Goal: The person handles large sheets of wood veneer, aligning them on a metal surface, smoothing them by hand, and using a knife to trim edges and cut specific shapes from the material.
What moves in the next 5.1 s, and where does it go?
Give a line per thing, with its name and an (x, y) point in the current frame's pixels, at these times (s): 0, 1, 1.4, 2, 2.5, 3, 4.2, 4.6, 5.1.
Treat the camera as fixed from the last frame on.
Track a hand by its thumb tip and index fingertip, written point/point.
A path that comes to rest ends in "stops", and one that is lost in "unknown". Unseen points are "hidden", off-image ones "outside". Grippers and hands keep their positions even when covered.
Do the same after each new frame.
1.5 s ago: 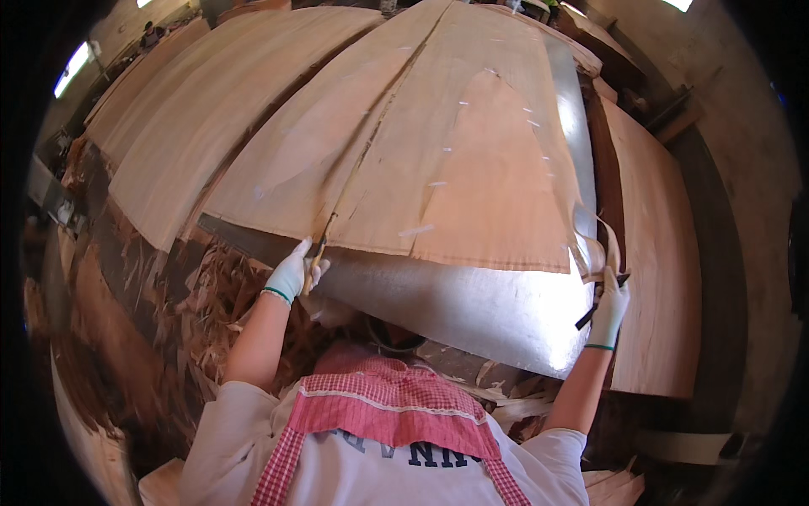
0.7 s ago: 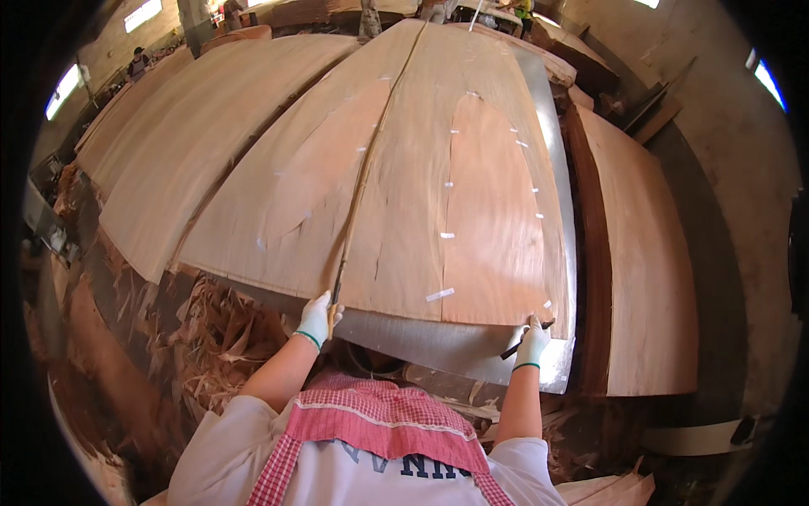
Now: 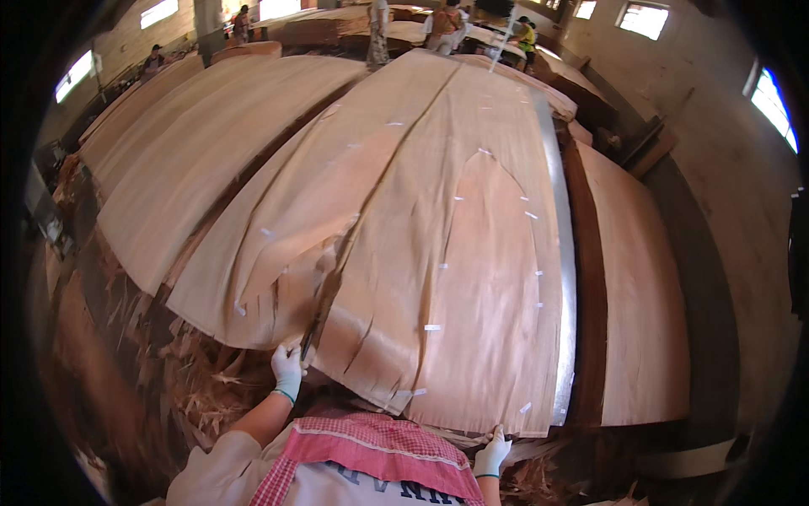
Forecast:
taped, patched veneer sheet: (398, 234) (314, 260) (340, 220) (292, 186) (388, 217) (407, 227) (425, 249) (436, 235) (431, 236)
long bamboo stick: (367, 202) (196, 281) (159, 238) (159, 238) (254, 364) (245, 373) (410, 451) (421, 440) (375, 448)
small black knife: (487, 439) (499, 448) (365, 400) (228, 290) (385, 324) (409, 384) (442, 309) (454, 329) (429, 341)
forked veneer offcut: hidden hidden hidden hidden hidden (168, 256) (168, 256) (186, 256) hidden
left hand: (299, 343)/(297, 345) (258, 378)/(265, 390) (169, 289)/(185, 286) (166, 254)/(167, 251) (281, 399)/(287, 401) (274, 391)/(278, 397) (262, 298)/(248, 280) (222, 330)/(225, 325) (168, 355)/(169, 349)
right hand: (502, 423)/(502, 424) (508, 435)/(500, 439) (370, 356)/(370, 358) (207, 245)/(211, 256) (373, 279)/(373, 281) (407, 351)/(404, 355) (419, 306)/(419, 314) (434, 326)/(441, 328) (412, 335)/(410, 343)

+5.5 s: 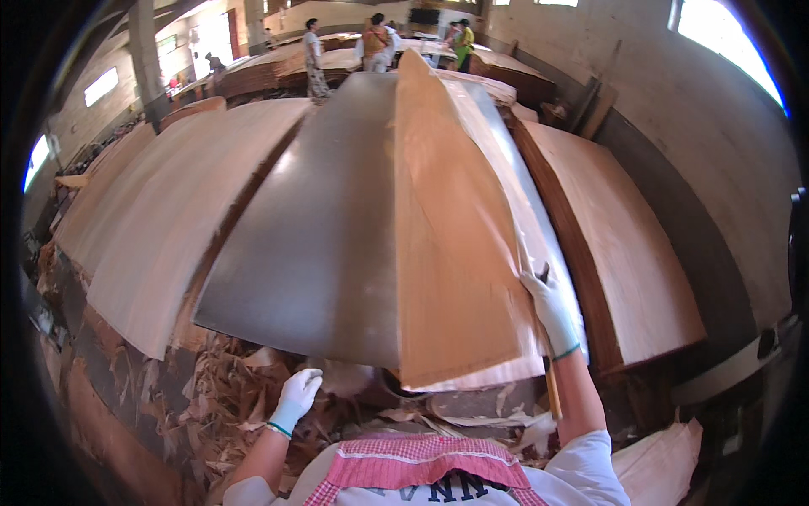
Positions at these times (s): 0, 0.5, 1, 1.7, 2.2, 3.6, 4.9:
taped, patched veneer sheet: (468, 228) (549, 232) (598, 236) (638, 247) (648, 254) (638, 283) (633, 296)
long bamboo stick: (554, 392) (658, 357) (708, 342) (720, 332) (720, 332) (705, 340) (704, 344)
small black knife: (544, 273) (662, 271) (705, 269) (720, 282) (716, 289) (699, 306) (697, 314)
left hand: (321, 379)/(320, 376) (461, 381)/(477, 386) (556, 352)/(558, 351) (588, 330)/(585, 328) (613, 319)/(606, 315) (626, 349)/(621, 348) (622, 359)/(619, 361)
right hand: (527, 276)/(522, 284) (652, 269)/(644, 272) (697, 270)/(693, 274) (714, 283)/(714, 287) (712, 290)/(711, 291) (698, 305)/(699, 304) (694, 313)/(697, 313)

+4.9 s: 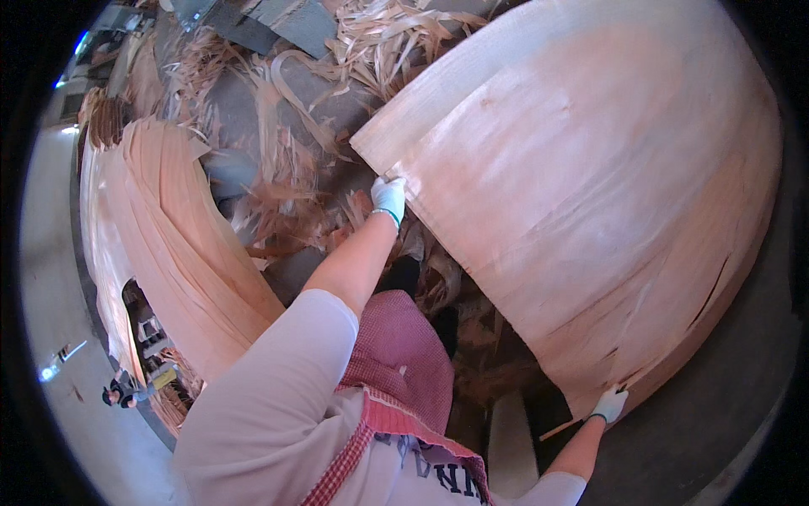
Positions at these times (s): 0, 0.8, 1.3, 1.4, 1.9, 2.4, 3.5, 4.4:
taped, patched veneer sheet: (594, 177) (551, 237) (566, 250) (566, 247) (625, 181) (648, 203) (655, 145) (655, 145)
long bamboo stick: (559, 430) (554, 411) (556, 400) (557, 399) (559, 412) (578, 452) (735, 325) (700, 7)
small black knife: (621, 388) (611, 378) (601, 397) (575, 408) hidden hidden (626, 404) (562, 273)
left hand: (399, 176)/(395, 172) (387, 175)/(385, 172) (382, 181)/(378, 177) (402, 207)/(398, 201) (475, 284)/(494, 268) (472, 280)/(491, 263) (565, 322)/(565, 298) (515, 141)/(499, 153)
right hand: (620, 381)/(624, 388) (606, 372)/(603, 380) (604, 384)/(603, 390) (582, 396)/(585, 403) (545, 418)/(542, 424) (569, 456)/(567, 462) (632, 394)/(620, 402) (564, 246)/(562, 235)

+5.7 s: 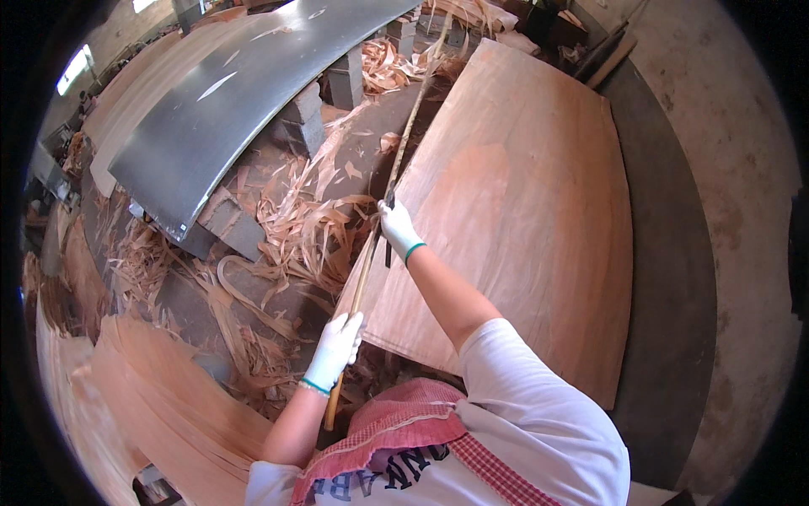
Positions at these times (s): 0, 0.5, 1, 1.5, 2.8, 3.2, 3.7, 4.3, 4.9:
large plain veneer sheet: (145, 101) (145, 101) (145, 101) (145, 101) (145, 101) (145, 101) (145, 101) (115, 164) (96, 137)
long bamboo stick: (389, 196) (380, 173) (364, 200) (221, 199) (117, 157) (99, 157) (88, 164) (90, 179) (107, 143)
small black knife: (389, 240) (359, 304) (325, 311) (228, 264) (107, 196) (95, 182) (105, 189) (117, 197) (91, 172)
left hand: (359, 320)/(360, 333) (323, 402)/(315, 406) (252, 388)/(247, 387) (166, 341)/(163, 339) (80, 260)/(78, 256) (75, 244)/(76, 245) (76, 205)/(77, 206) (72, 214)/(72, 217) (85, 195)/(85, 198)
right hand: (378, 206)/(377, 213) (344, 273)/(341, 279) (318, 274)/(319, 279) (225, 224)/(225, 230) (108, 178)/(108, 181) (94, 174)/(96, 176) (96, 187)/(100, 190) (113, 199)/(116, 201) (89, 172)/(92, 172)

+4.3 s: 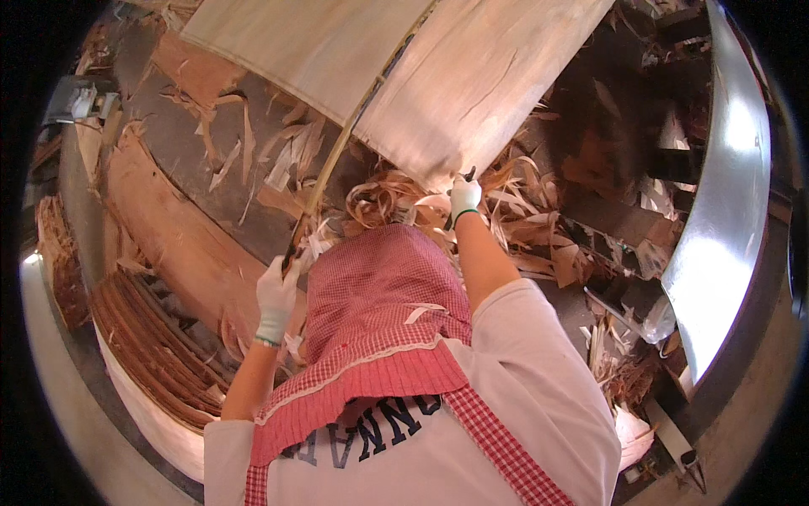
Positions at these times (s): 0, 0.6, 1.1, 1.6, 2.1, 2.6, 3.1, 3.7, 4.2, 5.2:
large plain veneer sheet: (417, 57) outside (447, 1) outside outside outside outside (492, 37) (645, 96) (682, 221)
long bamboo stick: (360, 108) outside (337, 47) (272, 105) (262, 95) (247, 81) (273, 244) (451, 447) (622, 433) (670, 409)
small black knife: (469, 176) (412, 98) (272, 45) (306, 47) (306, 56) outside (385, 60) (583, 382) (710, 376) (687, 400)
left hand: (298, 259)/(292, 262) (304, 149)/(298, 155) (314, 140)/(314, 137) (280, 107)/(276, 116) (272, 86)/(274, 109) (209, 62)/(233, 68) (182, 85)/(199, 77) (221, 103)/(237, 96) (438, 74)/(447, 70) (673, 324)/(676, 310)
right hand: (449, 174)/(455, 179) (397, 94)/(407, 97) (266, 49)/(277, 48) (288, 47)/(301, 57) (292, 55)/(307, 65) outside/(283, 7) (354, 47)/(363, 48) (565, 356)/(562, 345) (703, 361)/(700, 353) (684, 398)/(684, 397)

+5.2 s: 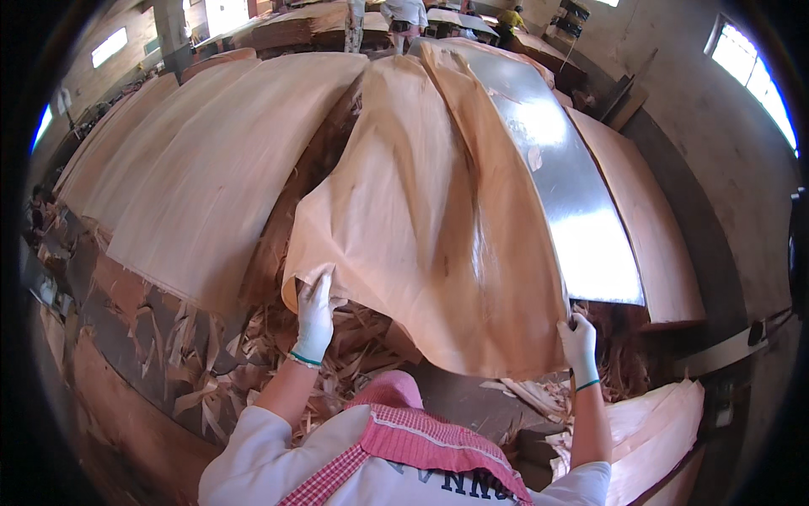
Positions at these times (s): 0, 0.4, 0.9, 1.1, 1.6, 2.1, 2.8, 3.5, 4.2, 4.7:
large plain veneer sheet: (436, 221) (460, 204) (480, 182) (475, 191) (475, 166) (472, 171) (482, 168) (489, 168) (490, 168) (506, 174)
long bamboo stick: (541, 349) (586, 336) (571, 244) (562, 245) (566, 295) (564, 310) (565, 324) (566, 337) (575, 351) (580, 362)
small black knife: (571, 323) (579, 276) (582, 262) (575, 298) (568, 248) (568, 262) (545, 296) hidden hidden hidden
left hand: (324, 275)/(331, 266) (381, 231)/(381, 224) (418, 248)/(415, 248) (387, 295)/(384, 294) (380, 245)/(373, 249) (375, 259)/(374, 261) (456, 272)/(441, 254) stops
right hand: (561, 324)/(565, 324) (571, 275)/(575, 279) (574, 261)/(576, 269) (568, 296)/(572, 298) (560, 246)/(561, 250) (562, 259)/(562, 263) (543, 296)/(551, 299) (576, 426)/(581, 426) (582, 441)/(583, 441) (585, 435)/(587, 434)

